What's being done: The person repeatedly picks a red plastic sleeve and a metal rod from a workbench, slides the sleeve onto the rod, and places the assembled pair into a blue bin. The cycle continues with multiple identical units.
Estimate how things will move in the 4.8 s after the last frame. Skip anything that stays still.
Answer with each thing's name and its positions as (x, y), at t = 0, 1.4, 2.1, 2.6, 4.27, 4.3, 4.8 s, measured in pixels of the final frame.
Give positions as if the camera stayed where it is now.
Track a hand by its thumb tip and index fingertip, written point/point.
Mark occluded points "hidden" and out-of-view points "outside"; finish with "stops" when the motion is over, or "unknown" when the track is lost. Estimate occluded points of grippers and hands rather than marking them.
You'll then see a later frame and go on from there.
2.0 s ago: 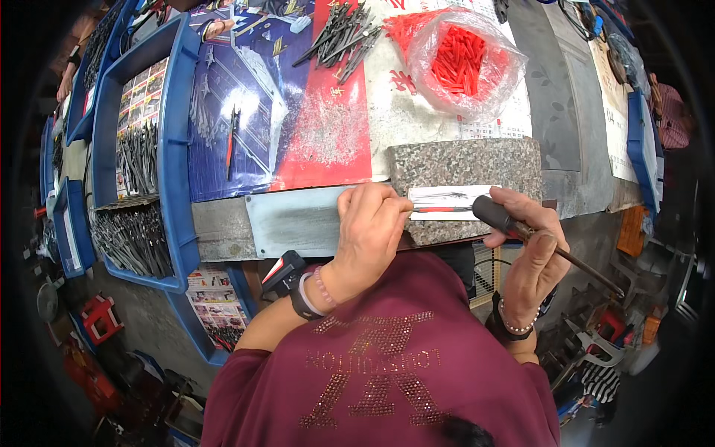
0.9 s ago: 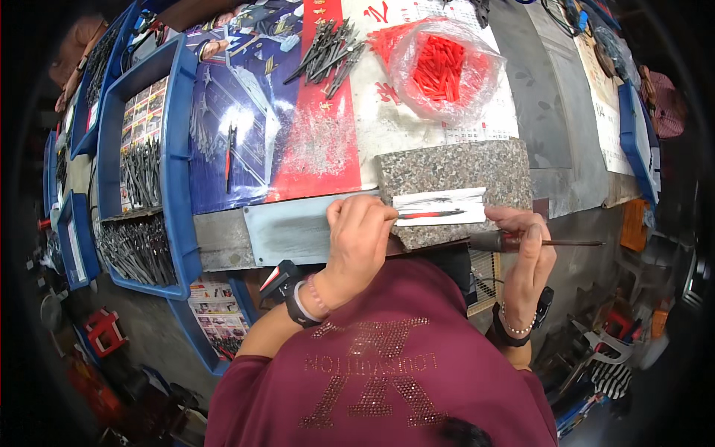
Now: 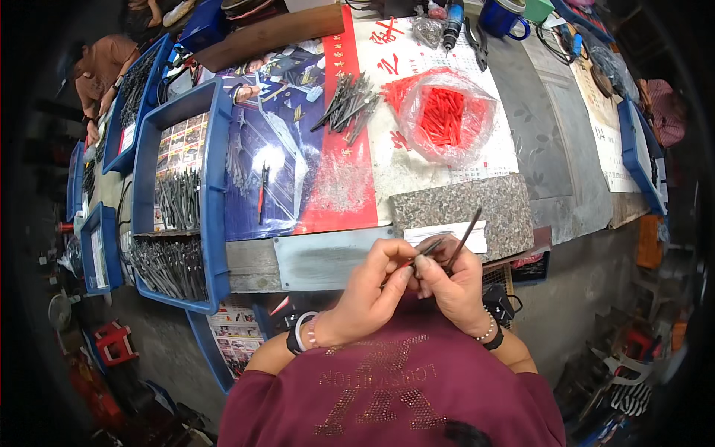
black and red screwdriver: (456, 253) (437, 270) (403, 253) (423, 255) (467, 233) (466, 232) (433, 113)
dark metal tweezers with red sleeve: (422, 255) (400, 257) (254, 186) hidden (259, 195) stops
dark metal tweezers: hidden hidden hidden hidden (404, 246) (404, 247) (356, 264)
left hand: (407, 273)/(410, 249) (395, 280)/(402, 239) (258, 188)/(253, 180) (283, 181)/(276, 165) (390, 266)/(399, 244) (389, 267)/(397, 244) (334, 262)/(343, 251)
right hand: (420, 261)/(418, 250) (406, 248)/(416, 248) (386, 262)/(387, 257) (406, 267)/(408, 261) (436, 235)/(431, 225) (435, 236)/(430, 227) (434, 129)/(439, 126)

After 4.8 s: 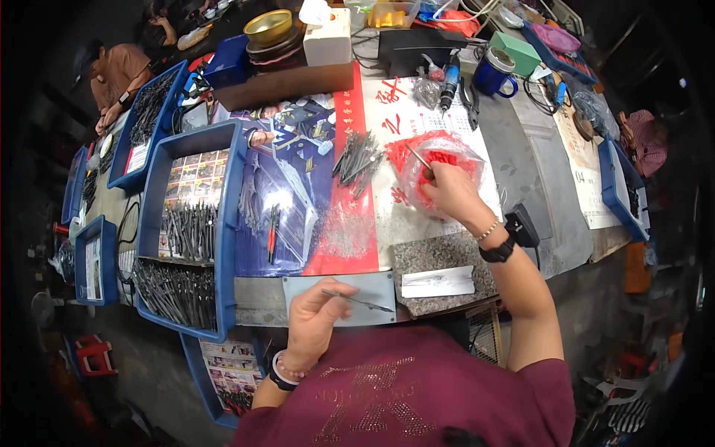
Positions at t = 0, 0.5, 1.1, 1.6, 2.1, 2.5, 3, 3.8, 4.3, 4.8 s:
black and red screwdriver: (429, 170) (425, 167) (471, 212) (455, 275) (456, 283) (439, 293) (428, 309) (504, 303) (504, 300) (460, 298)
dark metal tweezers: (362, 302) (369, 303) (376, 308) (395, 322) (390, 301) (388, 306) (388, 305) (436, 307) (433, 287) (421, 287)
red plastic sleeve: hidden hidden (435, 218) (415, 287) (409, 296) (393, 298) (383, 293) (430, 305) (425, 287) (418, 288)
left hand: (343, 300)/(351, 291) (357, 296)/(367, 288) (368, 294)/(378, 288) (401, 292)/(406, 296) (400, 299)/(399, 292) (363, 274)/(383, 281) (365, 277)/(381, 278) (413, 304)/(416, 297) (409, 290)/(412, 284) (396, 290)/(400, 283)
right hand: (429, 185)/(434, 182) (428, 183)/(434, 179) (444, 209)/(445, 204) (420, 290)/(419, 279) (421, 299)/(419, 290) (407, 305)/(404, 299) (401, 308)/(396, 296) (484, 294)/(475, 285) (509, 283)/(489, 267) (440, 290)/(439, 289)

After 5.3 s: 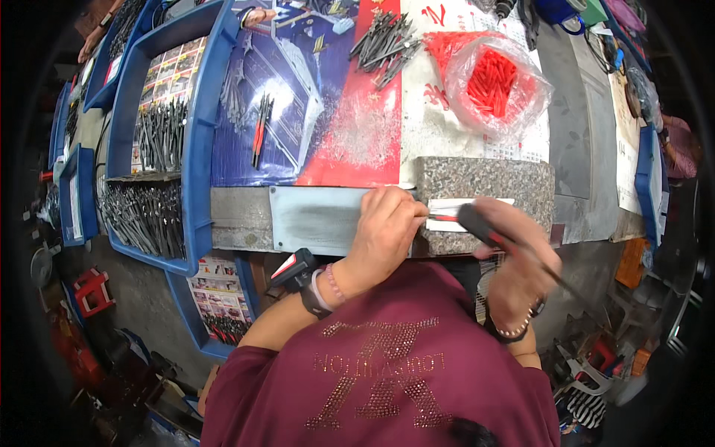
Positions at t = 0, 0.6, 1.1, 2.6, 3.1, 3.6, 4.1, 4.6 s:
black and red screwdriver: (521, 254) (539, 245) (549, 280) (499, 249) (462, 254) (435, 242) (449, 251) (463, 261)
dark metal tweezers: (448, 218) (456, 219) (459, 220) (466, 254) (449, 233) (438, 222) (437, 222) (436, 248)
red plastic sleeve: (446, 218) (451, 219) (450, 218) (455, 263) hidden hidden hidden hidden
left hand: (420, 219)/(422, 213) (416, 217)/(420, 211) (415, 217)/(418, 212) (434, 265)/(445, 247) (433, 251)/(444, 214) (420, 246)/(424, 218) (422, 244)/(425, 219) (434, 262)/(444, 221)
right hand: (497, 224)/(487, 213) (543, 228)/(509, 215) (543, 242)/(525, 224) (465, 252)/(458, 242) (437, 239)/(448, 230) (423, 227)/(432, 227) (424, 229)/(431, 224) (443, 235)/(446, 243)

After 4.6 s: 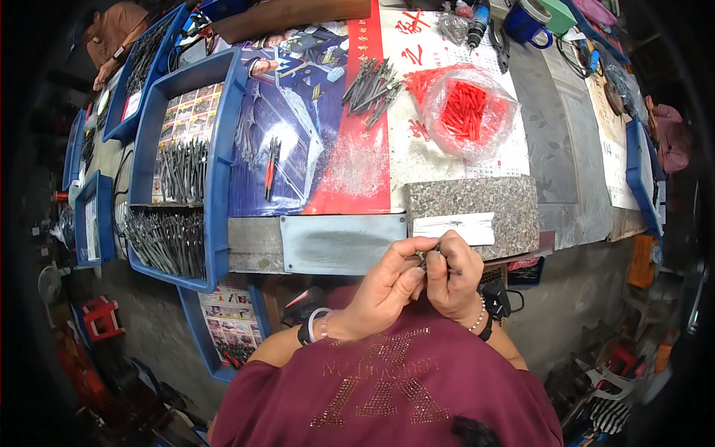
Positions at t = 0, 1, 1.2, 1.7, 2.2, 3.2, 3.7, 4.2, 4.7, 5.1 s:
black and red screwdriver: (449, 268) (431, 238) (430, 247) (435, 253) (488, 224) (470, 120) (467, 119) (501, 174) (450, 236) (462, 241)
dark metal tweezers: (421, 256) (263, 161) (265, 157) (265, 170) stops
dark metal tweezers: hidden hidden hidden hidden (416, 226) (378, 244) (377, 253) (399, 261) (398, 270) (403, 266)
red plastic sleeve: hidden hidden hidden hidden hidden hidden hidden (460, 173) (408, 246) (409, 244)
left hand: (422, 270)/(429, 234) (268, 165)/(262, 156) (270, 159)/(263, 151) (359, 111)/(353, 105) (407, 231)/(408, 231) (346, 235)/(352, 225) (351, 236)/(359, 227) (381, 234)/(389, 224) (400, 237)/(407, 232) (394, 234)/(403, 228)
right hand: (428, 247)/(433, 254) (409, 246)/(415, 249) (413, 257)/(420, 255) (422, 263)/(427, 254) (456, 229)/(449, 211) (473, 134)/(472, 128) (471, 137)/(471, 130) (461, 187)/(464, 171) (419, 251)/(418, 221) (420, 259)/(417, 242)

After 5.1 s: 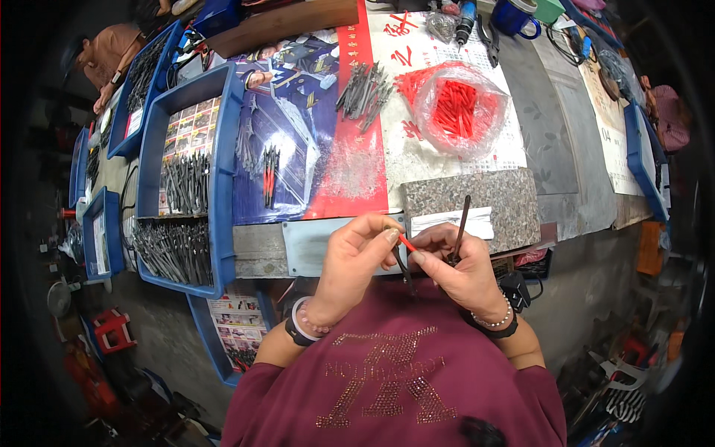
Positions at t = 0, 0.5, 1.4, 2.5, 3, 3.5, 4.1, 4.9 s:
black and red screwdriver: (459, 237) (453, 272) (444, 307) (487, 257) (494, 277) (485, 252) (521, 254) (469, 255)
dark metal tweezers: (401, 264) (409, 263) (423, 278) (433, 236) (440, 235) (434, 237) (441, 238) (441, 244)
red plastic sleeve: (407, 242) (405, 247) (420, 278) (431, 236) (437, 235) (432, 237) (433, 239) (432, 248)
left hand: (391, 233)/(400, 227) (388, 232)/(402, 225) (410, 276)/(414, 274) (404, 243)/(406, 235) (407, 242)/(409, 236) (407, 244)/(408, 238) (404, 244)/(405, 239) (396, 258)/(399, 256)
right hand: (418, 257)/(414, 240) (426, 270)/(418, 252) (440, 289)/(433, 276) (472, 241)/(464, 233) (474, 250)/(462, 236) (458, 239)/(461, 234) (531, 239)/(498, 241) (458, 243)/(446, 231)

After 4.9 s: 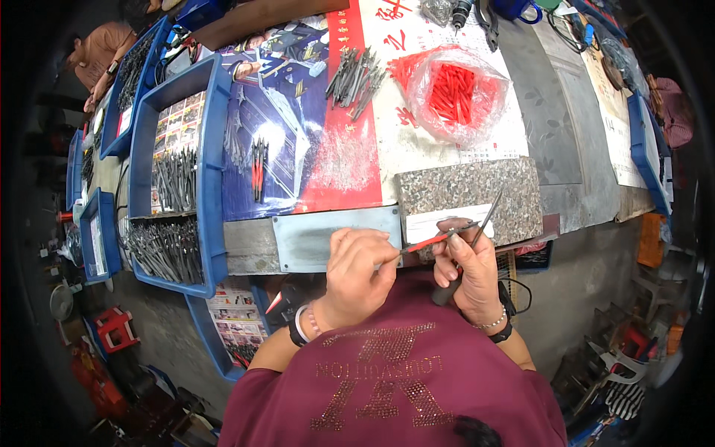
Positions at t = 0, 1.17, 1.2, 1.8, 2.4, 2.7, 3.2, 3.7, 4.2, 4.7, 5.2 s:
black and red screwdriver: (468, 250) hidden hidden hidden (433, 257) (435, 240) (397, 226) (445, 222) (517, 100) (449, 87) (477, 181)
dark metal tweezers: (438, 238) (406, 236) (406, 234) (403, 234) (401, 234) (402, 246) (321, 209) (256, 155) hidden hidden hidden
dark metal tweezers: hidden hidden hidden hidden hidden hidden hidden hidden hidden (329, 85) (429, 203)
left hand: (390, 253)/(393, 252) (393, 259)/(393, 234) (396, 259)/(396, 235) (399, 267)/(406, 231) (389, 259)/(391, 228) (395, 267)/(395, 235) (324, 223)/(322, 195) (258, 162)/(248, 151) (343, 77)/(334, 79) (319, 68)/(315, 73) (406, 218)/(409, 203)
right hand: (456, 237)/(443, 225) (396, 245)/(403, 238) (397, 244)/(404, 238) (405, 240)/(415, 240) (392, 249)/(402, 247) (406, 235)/(405, 253) (374, 239)/(373, 232) (418, 237)/(421, 234) (497, 106)/(500, 115) (450, 99)/(458, 99) (430, 194)/(431, 191)

